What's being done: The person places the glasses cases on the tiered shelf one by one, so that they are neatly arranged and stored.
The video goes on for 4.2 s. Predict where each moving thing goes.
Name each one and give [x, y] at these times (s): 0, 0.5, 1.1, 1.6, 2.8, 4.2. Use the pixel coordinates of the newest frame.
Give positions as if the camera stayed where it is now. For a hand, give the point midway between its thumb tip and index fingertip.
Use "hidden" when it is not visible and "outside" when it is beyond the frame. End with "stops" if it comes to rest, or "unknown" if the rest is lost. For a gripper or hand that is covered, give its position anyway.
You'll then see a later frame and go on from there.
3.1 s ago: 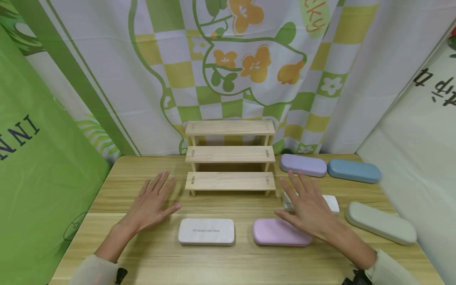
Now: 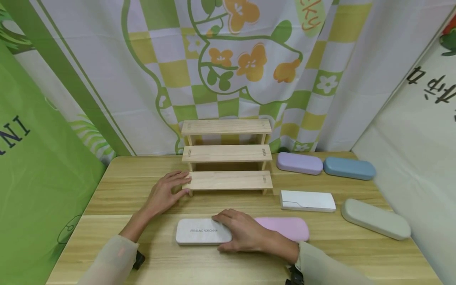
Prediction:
light gray glasses case with lettering: [204, 232] [204, 231] [205, 232] [212, 215] [211, 170] [209, 130]
right hand: [218, 231] [219, 230] [221, 226] [230, 211] [229, 168] [224, 130]

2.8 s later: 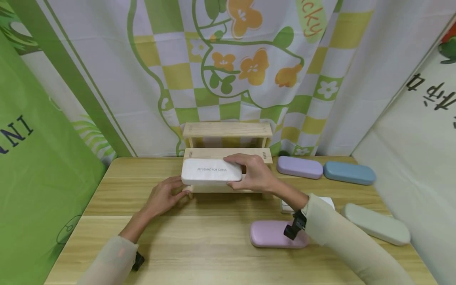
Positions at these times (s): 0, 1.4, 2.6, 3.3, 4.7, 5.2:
light gray glasses case with lettering: [212, 172] [210, 133] [201, 126] stops
right hand: [229, 171] [226, 133] [216, 125] [216, 124] [227, 129] [235, 139]

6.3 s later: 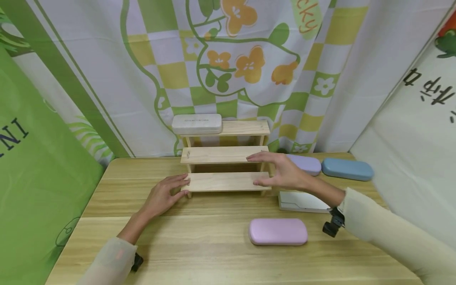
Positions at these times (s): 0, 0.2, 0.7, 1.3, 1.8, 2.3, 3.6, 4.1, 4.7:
pink glasses case: [279, 232] [279, 232] [279, 232] [279, 232] [279, 232] [279, 231] [278, 230] [276, 226] [273, 212]
right hand: [253, 171] [258, 180] [270, 196] [280, 212] [285, 221] [287, 227] [286, 228] [284, 224] [282, 210]

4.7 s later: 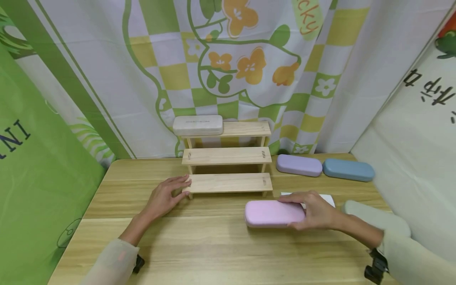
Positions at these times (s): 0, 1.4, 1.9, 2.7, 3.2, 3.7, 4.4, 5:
pink glasses case: [275, 213] [265, 175] [264, 159] [258, 135] [255, 130] [251, 127] stops
right hand: [284, 211] [276, 173] [274, 158] [268, 136] [264, 130] [261, 127] stops

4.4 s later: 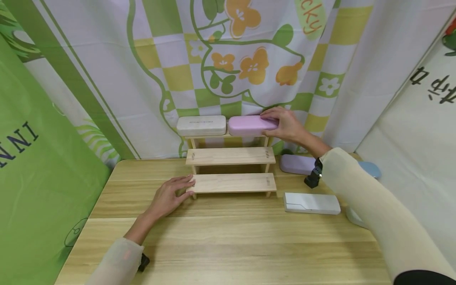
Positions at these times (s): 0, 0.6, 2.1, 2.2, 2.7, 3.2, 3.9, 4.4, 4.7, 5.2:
right hand: [264, 126] [262, 125] [275, 149] [278, 151] [289, 163] [296, 177] [305, 190] [311, 199] [314, 201] [316, 203]

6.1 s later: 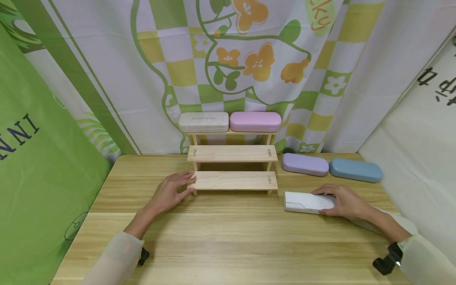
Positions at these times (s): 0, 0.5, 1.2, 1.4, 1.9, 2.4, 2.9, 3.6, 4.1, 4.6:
white rectangular glasses case: [312, 203] [310, 201] [304, 197] [301, 195] [293, 189] [285, 184] [273, 177] [261, 170] [250, 165] [238, 160]
right hand: [316, 203] [316, 201] [311, 196] [309, 194] [300, 188] [292, 183] [282, 178] [269, 170] [258, 164] [247, 160]

